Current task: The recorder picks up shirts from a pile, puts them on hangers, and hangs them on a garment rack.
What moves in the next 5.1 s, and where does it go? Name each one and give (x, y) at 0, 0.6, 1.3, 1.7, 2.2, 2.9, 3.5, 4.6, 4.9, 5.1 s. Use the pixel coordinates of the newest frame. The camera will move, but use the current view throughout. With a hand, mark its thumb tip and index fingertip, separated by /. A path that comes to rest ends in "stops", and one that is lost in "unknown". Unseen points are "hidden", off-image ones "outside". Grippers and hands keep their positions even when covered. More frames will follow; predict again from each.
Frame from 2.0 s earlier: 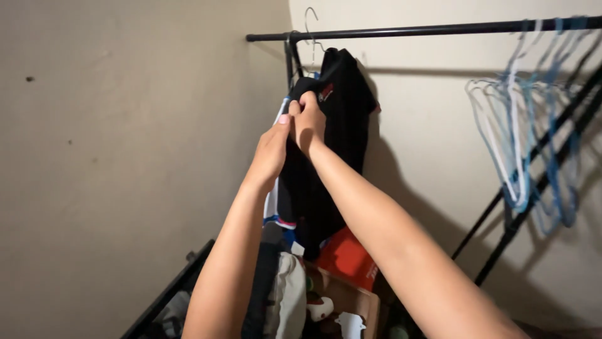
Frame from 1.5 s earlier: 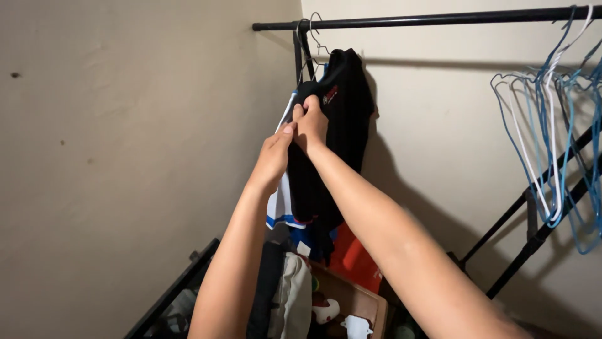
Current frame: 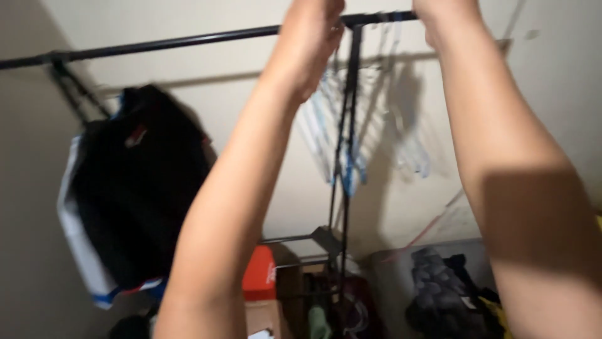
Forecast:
blue wire hanger: (409, 132) (375, 125) (440, 81) (560, 114) outside outside outside outside outside outside
gray patterned jersey: (442, 292) (442, 292) (442, 292) (442, 292) (442, 292) (442, 292) (442, 292) (442, 292) (494, 319) (496, 320)
left hand: outside (356, 30)/(372, 50) (406, 51)/(401, 23) (506, 148)/(562, 57) (599, 199)/outside outside outside outside outside outside

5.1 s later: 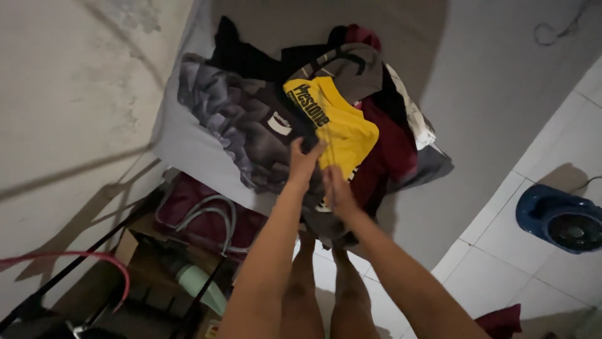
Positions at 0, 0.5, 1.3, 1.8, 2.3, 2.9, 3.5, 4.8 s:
blue wire hanger: (330, 160) (348, 170) hidden hidden hidden hidden hidden hidden
gray patterned jersey: (262, 134) (245, 141) outside hidden hidden hidden hidden hidden
left hand: (318, 143)/(304, 136) (272, 166)/(279, 163) unknown
right hand: (328, 173)/(328, 171) (334, 195)/(335, 190) unknown

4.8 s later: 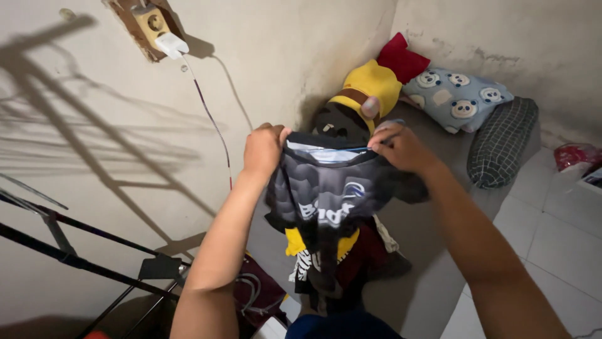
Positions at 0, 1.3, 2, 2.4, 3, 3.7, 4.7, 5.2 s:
blue wire hanger: (348, 151) (355, 148) (331, 139) (314, 153) (256, 197) (135, 326) hidden hidden
gray patterned jersey: (331, 198) (340, 205) (331, 194) (321, 201) (294, 245) (217, 323) outside outside
left hand: (290, 129)/(285, 134) (302, 154)/(302, 151) (280, 156)/(275, 160) (262, 170)/(258, 174) (206, 224)/(203, 231) outside outside unknown
right hand: (373, 146)/(373, 145) (354, 145)/(353, 143) (379, 148)/(378, 141) (367, 160)/(362, 155) (320, 189)/(301, 194) (228, 276)/(205, 281) outside unknown

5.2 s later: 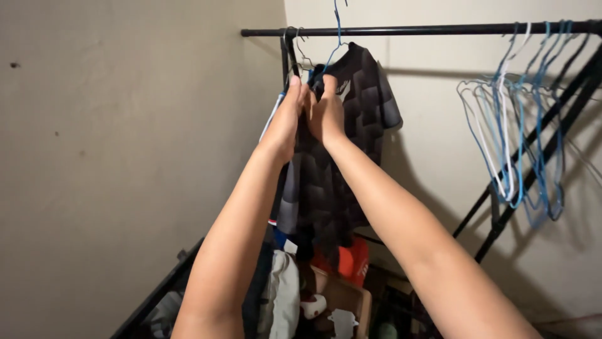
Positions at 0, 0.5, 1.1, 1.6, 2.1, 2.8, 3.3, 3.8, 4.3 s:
blue wire hanger: (336, 55) (316, 57) (317, 62) (297, 72) (274, 83) (274, 83) (274, 83) (274, 83) hidden
gray patterned jersey: (339, 155) (328, 143) (326, 144) (302, 152) stops
silver wire hanger: outside outside outside outside outside (531, 99) (574, 80) (595, 91) outside
left hand: (294, 81)/(308, 85) (283, 96)/(295, 97) (285, 105)/(296, 105) (352, 38)/(354, 29) outside (491, 14)/(496, 47) outside/(506, 12) (557, 26)/(550, 35) outside
right hand: (308, 89)/(324, 77) (295, 98)/(310, 82) (295, 106)/(310, 91) (340, 54)/(364, 29) outside (504, 55)/(504, 61) (537, 38)/(529, 44) (578, 50)/(572, 56) outside

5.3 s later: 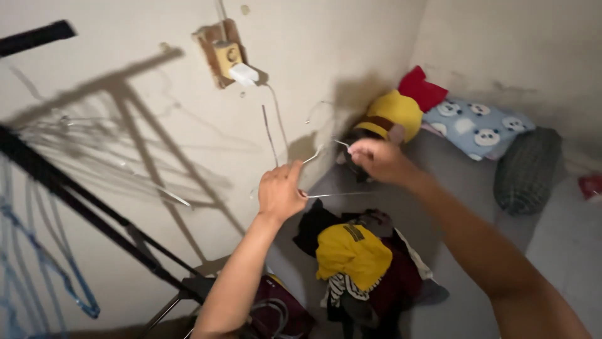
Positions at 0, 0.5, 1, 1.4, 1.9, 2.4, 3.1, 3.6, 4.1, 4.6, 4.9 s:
silver wire hanger: (329, 169) (357, 191) (385, 193) (403, 204) (421, 232) (419, 261) (391, 282) (408, 270) (407, 253) (398, 220) (416, 206)
yellow printed T-shirt: (353, 254) (353, 254) (353, 254) (353, 254) (353, 254) (364, 260) (362, 263) (351, 266) (363, 259) (381, 242) (397, 233)
left hand: (299, 189)/(299, 161) (326, 205)/(327, 188) (361, 204)/(361, 189) (376, 202)/(384, 187) (368, 216)/(364, 197) (381, 268)/(379, 260) (390, 261)/(384, 260) (368, 267)/(371, 265) (383, 265)/(384, 266) (389, 242)/(391, 230) (383, 228)/(386, 222)
right hand: (353, 158)/(349, 152) (383, 201)/(394, 177) (418, 206)/(426, 181) (421, 189)/(419, 180) (435, 220)/(428, 216) (409, 261)/(413, 257) (392, 288)/(394, 287) (402, 271)/(404, 267) (389, 254)/(383, 248) (408, 228)/(407, 226) (423, 215)/(422, 212)

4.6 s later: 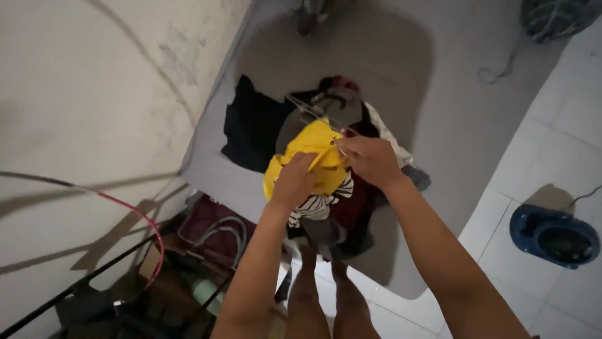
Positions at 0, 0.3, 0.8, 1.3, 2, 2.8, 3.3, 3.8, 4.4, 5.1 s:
silver wire hanger: (329, 124) (354, 105) (479, 28) hidden hidden outside hidden hidden hidden (321, 97)
yellow printed T-shirt: (309, 162) (327, 156) (369, 157) (465, 186) (330, 172) (290, 190) (321, 277) (351, 296) (327, 300) (327, 248)
black and white striped shirt: (322, 202) (322, 202) (349, 238) (388, 311) stops
left hand: (314, 175)/(315, 153) (294, 162)/(299, 149) (296, 99)/(297, 88) outside unknown
right hand: (341, 150)/(340, 144) (361, 137)/(359, 130) (466, 90)/(463, 59) unknown

